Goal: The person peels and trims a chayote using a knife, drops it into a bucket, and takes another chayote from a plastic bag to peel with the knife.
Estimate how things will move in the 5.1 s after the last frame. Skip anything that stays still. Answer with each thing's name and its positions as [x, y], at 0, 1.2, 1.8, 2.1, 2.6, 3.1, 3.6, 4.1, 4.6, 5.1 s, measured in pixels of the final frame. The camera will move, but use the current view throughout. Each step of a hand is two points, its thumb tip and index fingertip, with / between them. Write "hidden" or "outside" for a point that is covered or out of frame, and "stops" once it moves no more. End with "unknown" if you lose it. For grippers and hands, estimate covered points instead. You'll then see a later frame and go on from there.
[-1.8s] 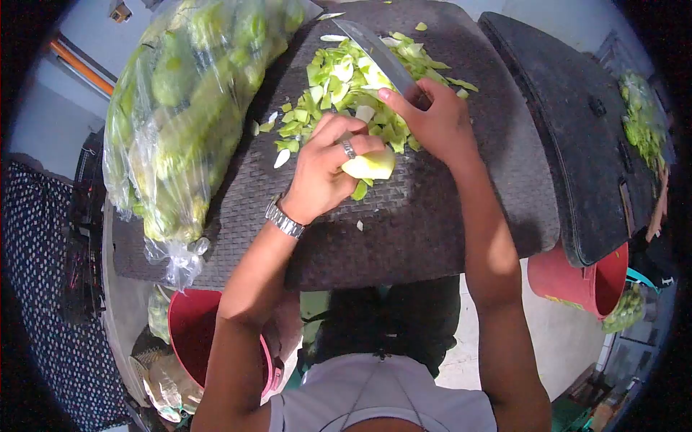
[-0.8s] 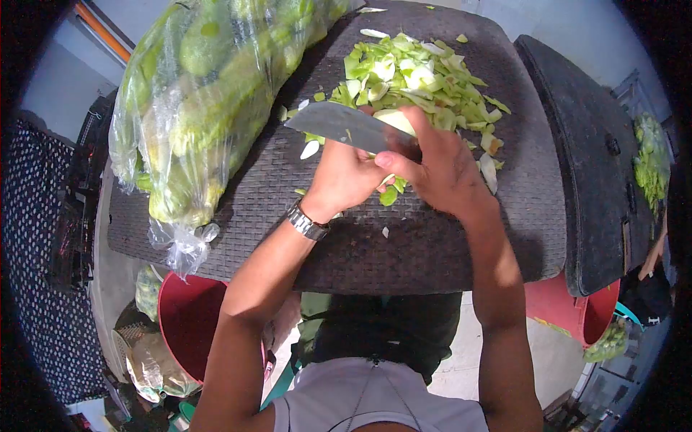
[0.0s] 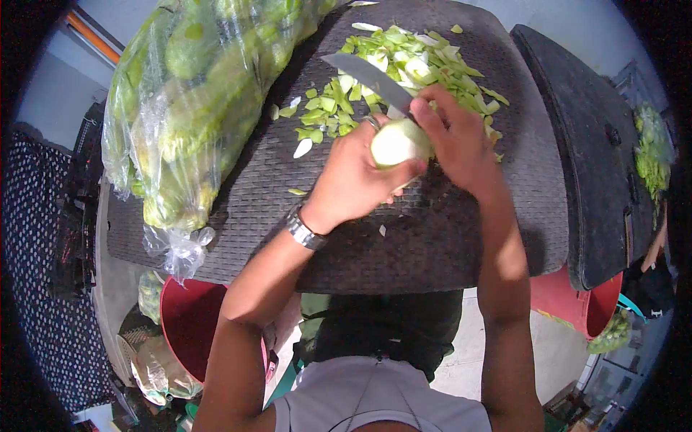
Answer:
large knife with red-brown handle: [389, 93] [430, 127] [412, 228] [403, 228] [396, 223] [396, 221] [363, 187] [350, 175] [346, 163] [362, 202]
peeled chayote: [399, 145] [306, 110] [327, 120] [337, 128] [345, 133] [346, 132] [336, 127] [331, 124] [332, 121] [335, 118]
left hand: [417, 165]/[405, 144] [287, 90]/[314, 81] [306, 86]/[347, 76] [322, 91]/[362, 85] [330, 96]/[371, 92] [332, 97]/[370, 97] [305, 95]/[336, 93] [301, 105]/[324, 93] [310, 108]/[325, 94] [310, 100]/[329, 91]
right hand: [409, 109]/[424, 109] [425, 108]/[398, 107] [407, 235]/[408, 170] [399, 235]/[399, 179] [395, 229]/[394, 172] [398, 233]/[398, 177] [395, 253]/[378, 186] [384, 255]/[365, 179] [374, 249]/[367, 169] [379, 232]/[367, 161]

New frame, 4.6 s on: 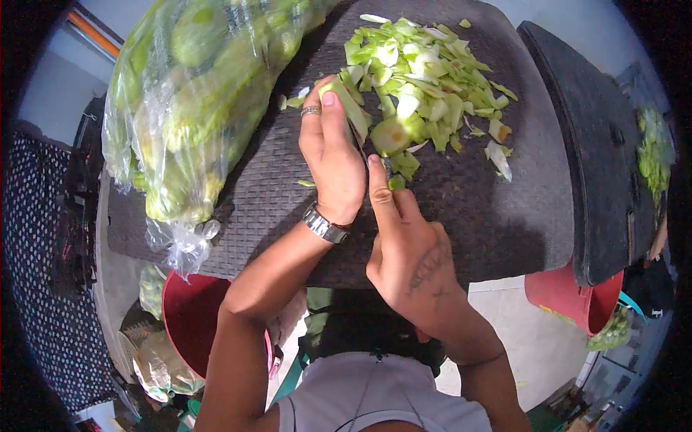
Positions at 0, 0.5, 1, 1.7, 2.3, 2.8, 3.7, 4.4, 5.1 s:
large knife with red-brown handle: [362, 153] [379, 193] [433, 185] [428, 190] [425, 193] [427, 190] [434, 168] [429, 142] [370, 168]
peeled chayote: [347, 110] [350, 107] [353, 117] [359, 119] [360, 120] [369, 127] [358, 113] [346, 110] [341, 113]
left hand: [326, 96]/[339, 83] [325, 88]/[343, 80] [329, 84]/[366, 85] [345, 81]/[374, 86] [344, 81]/[380, 88] [356, 86]/[393, 100] [340, 73]/[372, 87] [319, 76]/[360, 81] [299, 80]/[340, 79]
right hand: [389, 242]/[384, 160] [395, 224]/[386, 152] [430, 198]/[436, 145] [438, 204]/[435, 156] [438, 209]/[433, 160] [442, 206]/[433, 157] [435, 174]/[432, 140] [423, 93]/[395, 124] [398, 233]/[382, 161]

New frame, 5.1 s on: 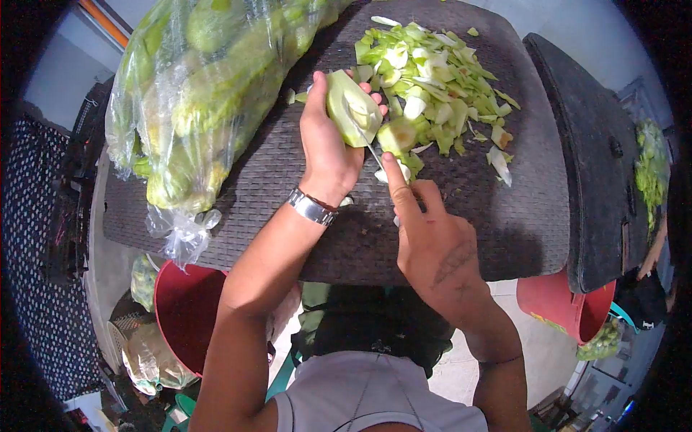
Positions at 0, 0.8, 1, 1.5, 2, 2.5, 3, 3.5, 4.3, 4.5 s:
large knife with red-brown handle: [379, 164] [369, 151] [368, 151] [421, 173] [411, 183] [414, 186] [421, 191] [438, 180] [428, 185] [429, 185]
peeled chayote: [353, 109] [355, 111] [356, 111] [354, 111] [369, 117] [377, 124] [377, 122] [378, 125] [383, 135] [383, 135]
left hand: [314, 74]/[353, 76] [314, 90]/[340, 81] [329, 86]/[341, 83] [328, 73]/[371, 76] [349, 74]/[391, 84] [361, 80]/[396, 94] [365, 76]/[401, 90] [364, 80]/[401, 91] [377, 87]/[413, 105] [375, 86]/[414, 105]
right hand: [403, 230]/[392, 158] [390, 231]/[387, 143] [386, 227]/[383, 146] [431, 184]/[431, 137] [423, 195]/[421, 148] [423, 195]/[420, 155] [427, 199]/[422, 160] [448, 189]/[445, 148] [432, 191]/[435, 150] [435, 192]/[436, 154]

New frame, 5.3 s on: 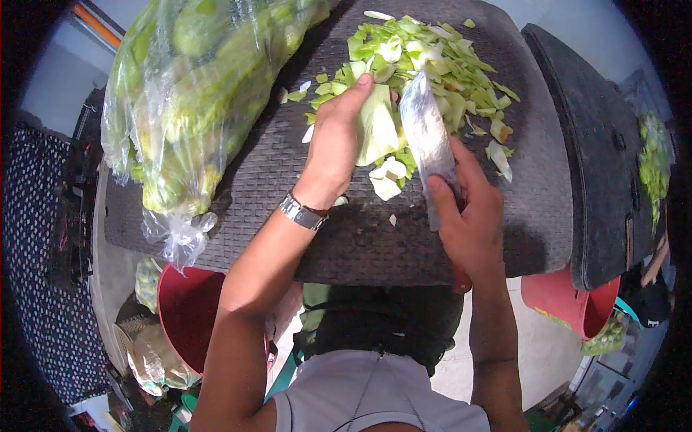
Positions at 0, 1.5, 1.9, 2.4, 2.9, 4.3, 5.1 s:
large knife with red-brown handle: [437, 171] [375, 169] [377, 161] [434, 178] [452, 182] [427, 187] [424, 191]
peeled chayote: [376, 123] [361, 118] [365, 117] [373, 122] [366, 118] [381, 135] [382, 137]
left hand: [363, 77]/[394, 96] [318, 88]/[345, 83] [333, 87]/[356, 93] [336, 81]/[369, 87] [331, 77]/[366, 80] [364, 89]/[387, 101] [371, 90]/[399, 104]
right hand: [436, 176]/[445, 144] [398, 243]/[390, 166] [397, 221]/[390, 159] [441, 195]/[447, 147] [455, 192]/[460, 146] [434, 197]/[440, 152] [423, 204]/[429, 168]

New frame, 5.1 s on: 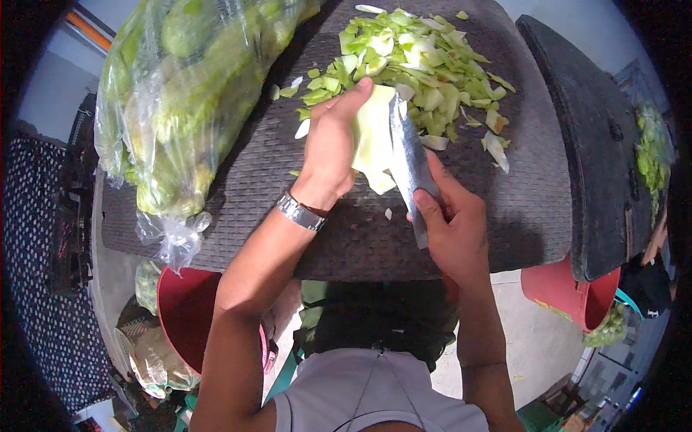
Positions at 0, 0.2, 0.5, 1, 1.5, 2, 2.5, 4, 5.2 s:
large knife with red-brown handle: [418, 184] [416, 182] [414, 182] [419, 188] [405, 181] [383, 157] [424, 164] [462, 112] [396, 146]
peeled chayote: [374, 130] [377, 131] [374, 134] [375, 141] [376, 124] [381, 123] [371, 122] [374, 126] [348, 110]
left hand: [362, 83]/[391, 96] [363, 83]/[392, 96] [361, 85]/[394, 101] [369, 93]/[401, 112] [349, 79]/[385, 91] [351, 91]/[378, 102] [337, 76]/[374, 79] [370, 119]/[385, 97] [316, 73]/[352, 72]
right hand: [418, 197]/[424, 160] [423, 194]/[429, 152] [426, 198]/[427, 152] [429, 205]/[432, 159] [410, 211]/[420, 151] [392, 220]/[395, 152] [432, 182]/[440, 133] [454, 84]/[458, 66] [395, 143]/[383, 88]

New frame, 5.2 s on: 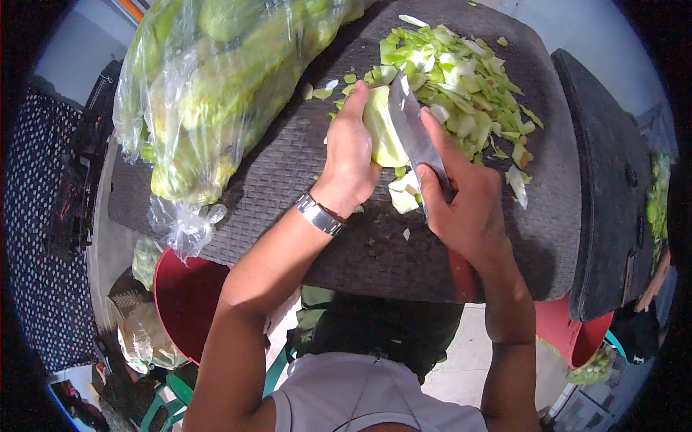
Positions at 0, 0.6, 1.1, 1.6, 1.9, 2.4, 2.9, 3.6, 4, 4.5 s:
large knife with red-brown handle: [430, 173] [453, 169] [474, 156] [473, 153] [469, 147] [490, 154] [551, 182] [510, 74] [405, 118] [395, 130]
peeled chayote: [385, 126] [390, 125] [394, 130] [384, 123] [375, 111] [381, 95] [398, 107] [398, 101] [431, 107] [435, 114]
left hand: [359, 83]/[395, 88] [363, 82]/[384, 90] [387, 115]/[409, 106] [379, 116]/[398, 98] [374, 98]/[386, 81] [375, 80]/[382, 77] [399, 90]/[414, 88] [413, 107]/[413, 97] [413, 137]/[418, 114] [416, 146]/[422, 116]
right hand: [429, 169]/[427, 112] [459, 166]/[466, 106] [472, 135]/[489, 91] [472, 132]/[488, 91] [466, 131]/[478, 101] [496, 120]/[487, 111] [560, 104]/[528, 96] [490, 114]/[488, 153] [420, 164]/[461, 161] [414, 171]/[457, 162]

